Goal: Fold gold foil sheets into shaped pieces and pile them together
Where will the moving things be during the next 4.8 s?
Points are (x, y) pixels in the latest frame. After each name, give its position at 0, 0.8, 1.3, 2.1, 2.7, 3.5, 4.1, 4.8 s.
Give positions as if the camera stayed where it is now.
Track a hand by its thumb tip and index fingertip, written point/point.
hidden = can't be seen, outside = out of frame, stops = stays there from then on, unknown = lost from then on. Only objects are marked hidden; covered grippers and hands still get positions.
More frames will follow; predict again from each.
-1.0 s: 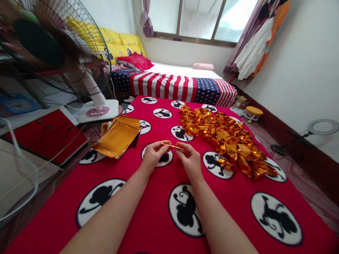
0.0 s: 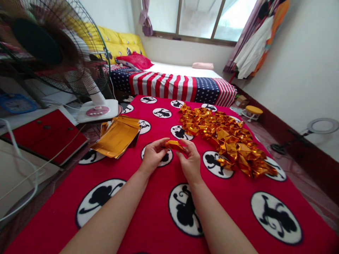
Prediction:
left hand: (170, 149)/(170, 139) (171, 150)/(171, 149) (171, 148)/(171, 145) (172, 153)/(174, 145) (173, 153)/(173, 143) (170, 149)/(170, 141) (169, 151)/(170, 141) (166, 149)/(172, 146)
right hand: (178, 151)/(180, 140) (178, 150)/(177, 147) (178, 149)/(176, 149) (182, 148)/(180, 147) (180, 149)/(178, 147) (177, 150)/(177, 147) stops

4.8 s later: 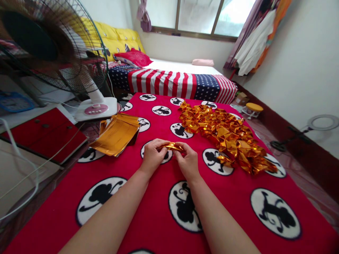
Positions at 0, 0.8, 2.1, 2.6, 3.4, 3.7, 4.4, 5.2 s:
left hand: (166, 147)/(171, 143) (166, 147)/(172, 145) (166, 148)/(165, 152) (169, 146)/(166, 152) (168, 147)/(166, 154) (169, 148)/(166, 155) (168, 146)/(164, 157) (169, 146)/(164, 157)
right hand: (175, 149)/(174, 144) (181, 150)/(176, 145) (182, 148)/(179, 154) (182, 150)/(181, 156) (178, 148)/(181, 160) (178, 148)/(181, 160) (178, 148)/(179, 159) (179, 146)/(179, 158)

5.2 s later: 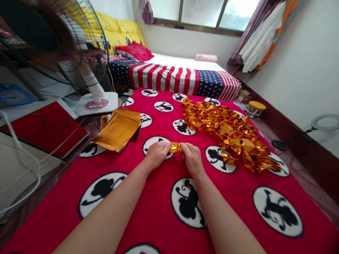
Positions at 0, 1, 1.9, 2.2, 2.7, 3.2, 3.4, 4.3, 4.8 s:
left hand: (172, 142)/(166, 154) (171, 140)/(169, 151) (173, 139)/(169, 150) (173, 137)/(170, 148) (173, 137)/(172, 147) (167, 135)/(164, 147) (166, 135)/(164, 147) (168, 138)/(167, 146) (169, 138)/(167, 147)
right hand: (182, 143)/(181, 154) (180, 143)/(180, 154) (179, 142)/(180, 153) (180, 141)/(179, 152) (181, 141)/(182, 153) (181, 142)/(182, 153) (182, 142)/(182, 140) (180, 143)/(178, 145) (181, 142)/(179, 146)

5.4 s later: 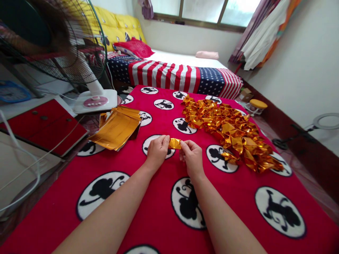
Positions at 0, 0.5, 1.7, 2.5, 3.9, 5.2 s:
left hand: (169, 137)/(167, 146) (172, 137)/(170, 147) (172, 137)/(171, 146) (174, 136)/(173, 145) (172, 134)/(166, 147) (181, 148)/(177, 137)

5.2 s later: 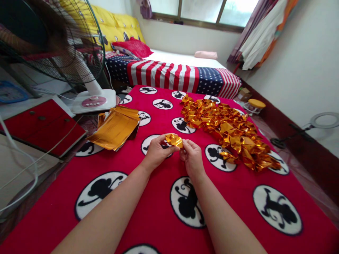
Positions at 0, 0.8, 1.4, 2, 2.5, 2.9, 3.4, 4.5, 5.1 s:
left hand: (180, 148)/(176, 137) (180, 151)/(177, 141) (178, 149)/(177, 145) (178, 149)/(176, 144) (179, 147)/(178, 142) (178, 146)/(176, 143) (179, 149)/(176, 144) (169, 136)/(165, 147) (169, 135)/(167, 147)

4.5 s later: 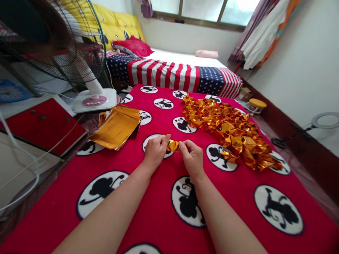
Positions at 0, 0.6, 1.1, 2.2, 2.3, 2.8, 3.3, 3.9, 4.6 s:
small folded gold foil piece: (173, 145) (172, 146) (175, 146) (182, 141) (183, 140) (181, 139) (179, 135) (178, 137) (178, 140)
left hand: (170, 135)/(166, 147) (170, 135)/(168, 146) (172, 135)/(167, 148) (177, 143)/(176, 139) (176, 141)/(176, 139) (177, 141)/(175, 136) (168, 133)/(172, 131) (173, 138)/(170, 134) (173, 136)/(170, 138)
right hand: (180, 142)/(179, 151) (178, 141)/(179, 151) (181, 140)/(182, 150) (187, 138)/(188, 144) (187, 138)/(187, 143) (185, 136)/(185, 143) (186, 139)/(187, 135) (190, 140)/(189, 135) (187, 140)/(187, 140)

